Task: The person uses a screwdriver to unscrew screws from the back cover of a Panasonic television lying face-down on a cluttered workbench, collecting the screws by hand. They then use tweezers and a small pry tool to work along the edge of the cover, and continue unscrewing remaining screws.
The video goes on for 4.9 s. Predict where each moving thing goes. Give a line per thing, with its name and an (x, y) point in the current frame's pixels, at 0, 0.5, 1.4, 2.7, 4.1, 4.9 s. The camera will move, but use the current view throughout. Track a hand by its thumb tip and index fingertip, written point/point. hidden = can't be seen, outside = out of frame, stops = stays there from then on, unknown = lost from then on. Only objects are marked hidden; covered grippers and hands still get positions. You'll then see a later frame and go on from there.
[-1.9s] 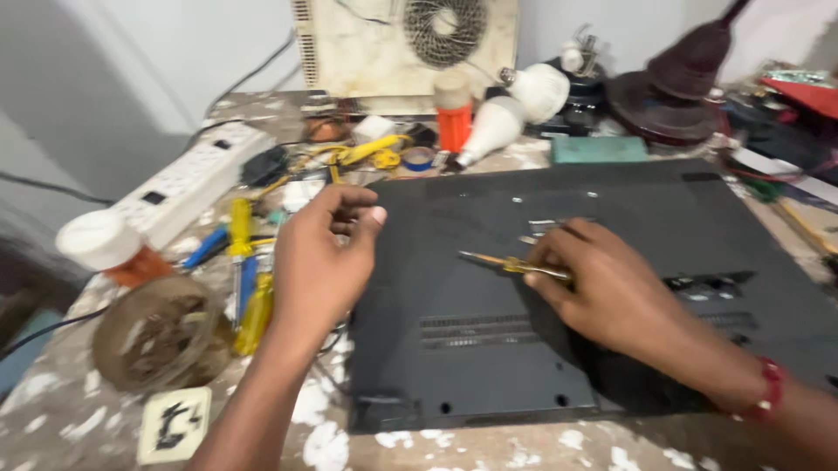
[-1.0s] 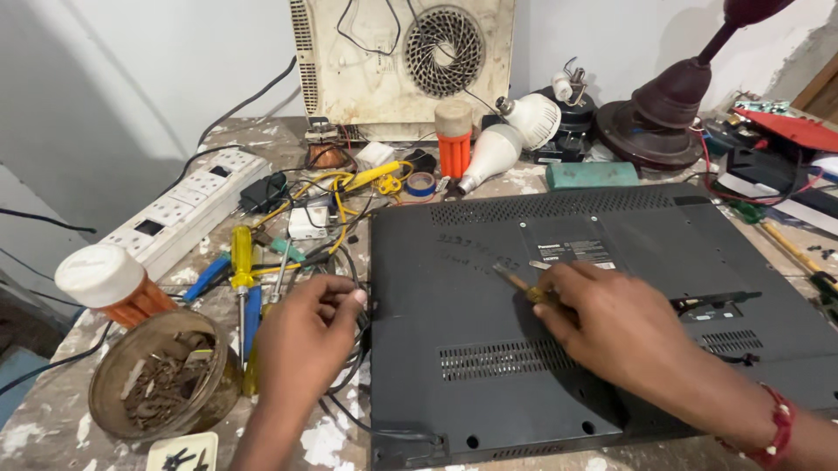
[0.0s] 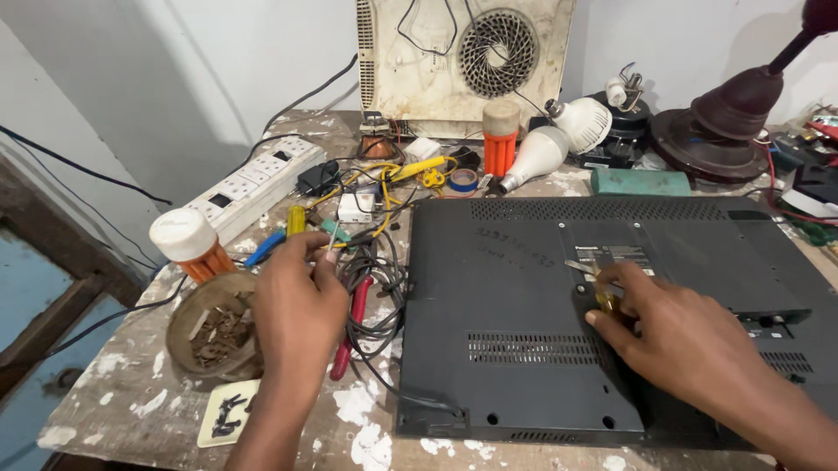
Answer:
small yellow-handled screwdriver: (605, 296) (606, 314) stops
metal tweezers: (584, 270) (584, 270) (674, 292) (711, 328) (655, 378) (673, 403)
left hand: (327, 255)/(321, 241) (376, 250)/(369, 236) (675, 295)/(679, 283) (689, 300)/(681, 300) (611, 346)/(601, 335) (616, 339)/(612, 331)
right hand: (595, 321)/(615, 285) (649, 323)/(643, 297) outside (756, 346)/(737, 331) (637, 391)/(652, 380) (666, 394)/(661, 373)

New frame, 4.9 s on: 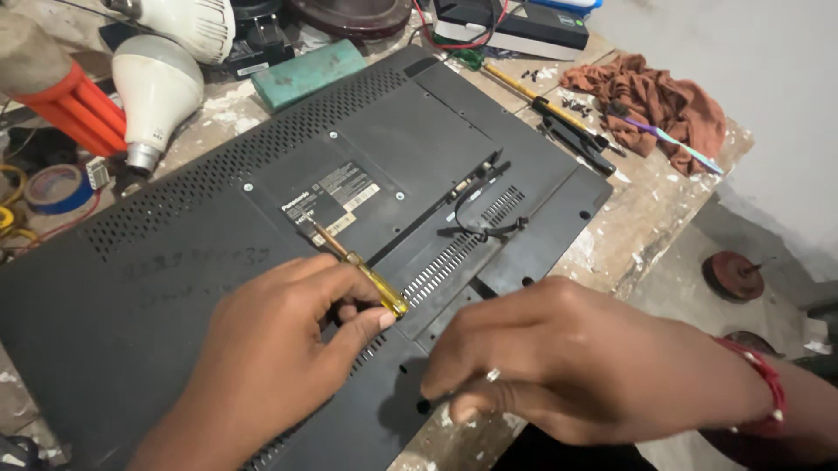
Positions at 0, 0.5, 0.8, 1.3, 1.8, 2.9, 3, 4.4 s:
metal tweezers: (471, 385) (460, 404) (462, 397) (478, 397) (483, 299) (471, 280) (468, 320) (469, 412)
left hand: (383, 319)/(375, 308) (384, 317)/(368, 309) (384, 324)/(372, 308) (394, 328)/(383, 307) (391, 329)/(380, 305) (369, 292)/(365, 295) (377, 291)/(369, 295) (380, 304)/(365, 307)
right hand: (464, 419)/(447, 396) (507, 409)/(444, 389) (471, 421)/(445, 406) (472, 419)/(469, 407) (484, 308)/(470, 308) (459, 293)/(450, 291) (462, 330)/(453, 329) (495, 410)/(459, 423)

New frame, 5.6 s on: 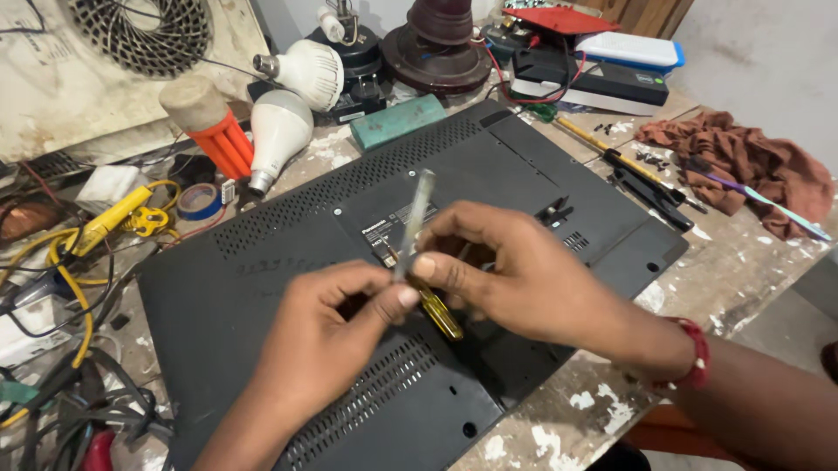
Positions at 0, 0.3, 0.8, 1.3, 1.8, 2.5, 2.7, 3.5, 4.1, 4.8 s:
small yellow-handled screwdriver: (423, 288) (414, 283) (504, 288) (527, 386) (500, 399) (482, 416) (476, 426) (497, 355) (477, 359) (450, 363)
metal tweezers: (414, 229) (373, 221) (380, 263) (393, 257) (400, 255) (399, 256) (399, 257) (406, 269) stops
left hand: (409, 298)/(407, 306) (371, 273)/(355, 276) (374, 275)/(357, 278) (369, 282)/(371, 261) (370, 292)/(379, 264) (372, 295)/(379, 262) (376, 297)/(383, 265) (419, 388)/(442, 370) (476, 442)/(477, 350) (475, 433)/(478, 364)
right hand: (425, 268)/(428, 262) (423, 318)/(439, 296) (517, 298)/(514, 276) (532, 370)/(526, 357) (504, 428)/(505, 403) (487, 452)/(480, 419) outside/(482, 442) (464, 434)/(408, 370) (458, 448)/(401, 347) (474, 408)/(457, 360)

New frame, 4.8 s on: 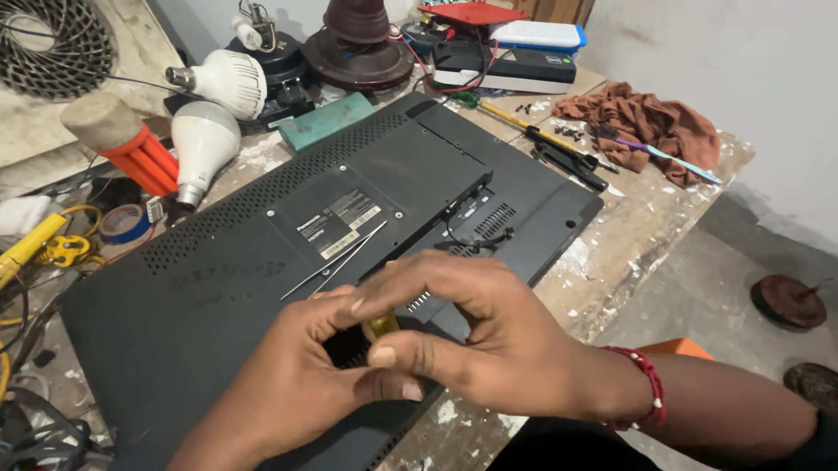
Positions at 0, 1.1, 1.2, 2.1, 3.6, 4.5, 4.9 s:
small yellow-handled screwdriver: (384, 332) (380, 236) (374, 234) (447, 308) (417, 363) (409, 387) (404, 372)
left hand: (412, 392)/(411, 329) (354, 280)/(352, 252) (346, 279)/(343, 257) (354, 293)/(348, 269) (364, 314)/(359, 283) (369, 316)/(364, 286) (368, 318)/(367, 281)
right hand: (385, 353)/(368, 315) (426, 210)/(424, 180) (417, 212)/(413, 183) (460, 278)/(451, 263) (436, 358)/(393, 332) (428, 407)/(376, 368) (428, 378)/(364, 355)

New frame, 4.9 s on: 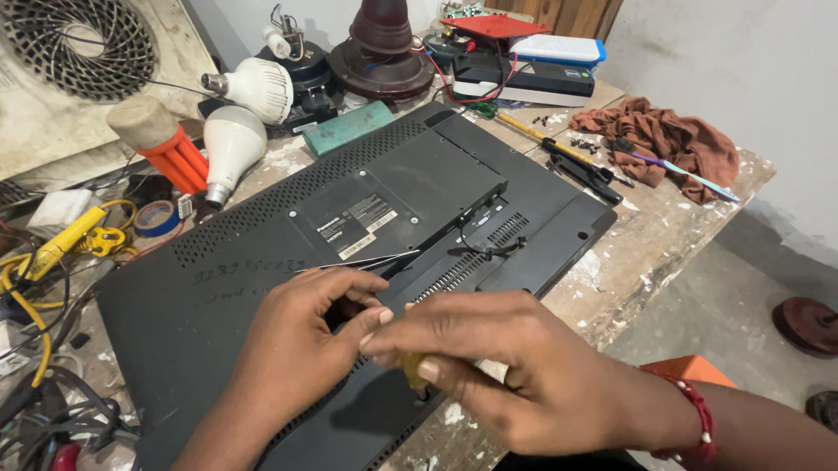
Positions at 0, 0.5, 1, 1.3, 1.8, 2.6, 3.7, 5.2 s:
small yellow-handled screwdriver: (415, 366) (420, 368) (428, 361) (426, 367) (413, 361) (419, 350) (380, 198) hidden
left hand: (382, 317)/(382, 281) (383, 316)/(382, 287) (385, 319)/(382, 291) (378, 324)/(381, 289) (373, 324)/(386, 291) (384, 322)/(384, 293) (326, 274)/(320, 269) (329, 277)/(318, 266)
right hand: (437, 374)/(379, 348) (433, 396)/(389, 354) (442, 387)/(402, 341) (450, 385)/(375, 338) (413, 366)/(362, 324) (411, 359)/(385, 314) (397, 210)/(406, 193) (457, 353)/(444, 351)

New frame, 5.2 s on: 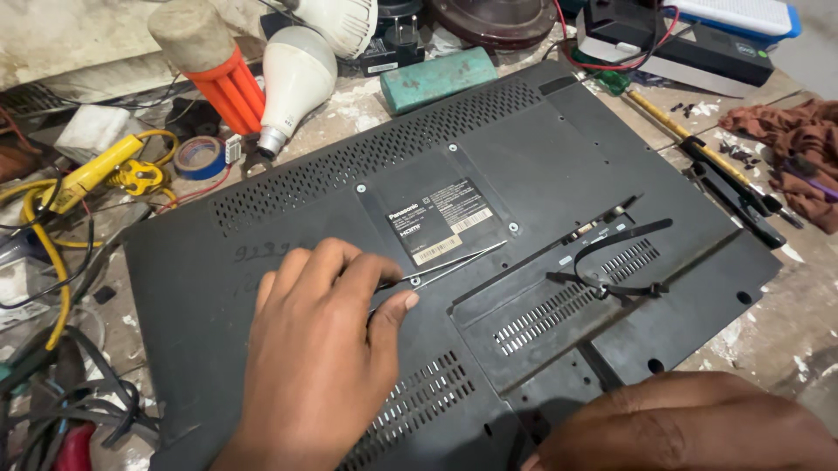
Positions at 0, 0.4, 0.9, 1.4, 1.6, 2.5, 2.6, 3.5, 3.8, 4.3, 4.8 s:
small yellow-handled screwdriver: hidden hidden hidden hidden outside (545, 323) (525, 299) (340, 224) (360, 236) (369, 252) (371, 251)
metal tweezers: (439, 270) (439, 270) (439, 270) (439, 270) (439, 270) (439, 270) (439, 270) (420, 276) (430, 269) (519, 292) (508, 303)
left hand: (406, 302)/(394, 284) (409, 308)/(396, 290) (465, 431)/(489, 406) outside/(536, 468) outside (478, 351)/(466, 312) (474, 340)/(468, 306) (304, 251)/(298, 240) (322, 267)/(313, 249) (340, 284)/(334, 256) (467, 357)/(463, 325)
right hand: outside outside outside outside outside (600, 288)/(580, 240) (584, 278)/(573, 237) (442, 291)/(432, 269) (465, 276)/(450, 259) (530, 316)/(523, 300) (537, 309)/(516, 299)

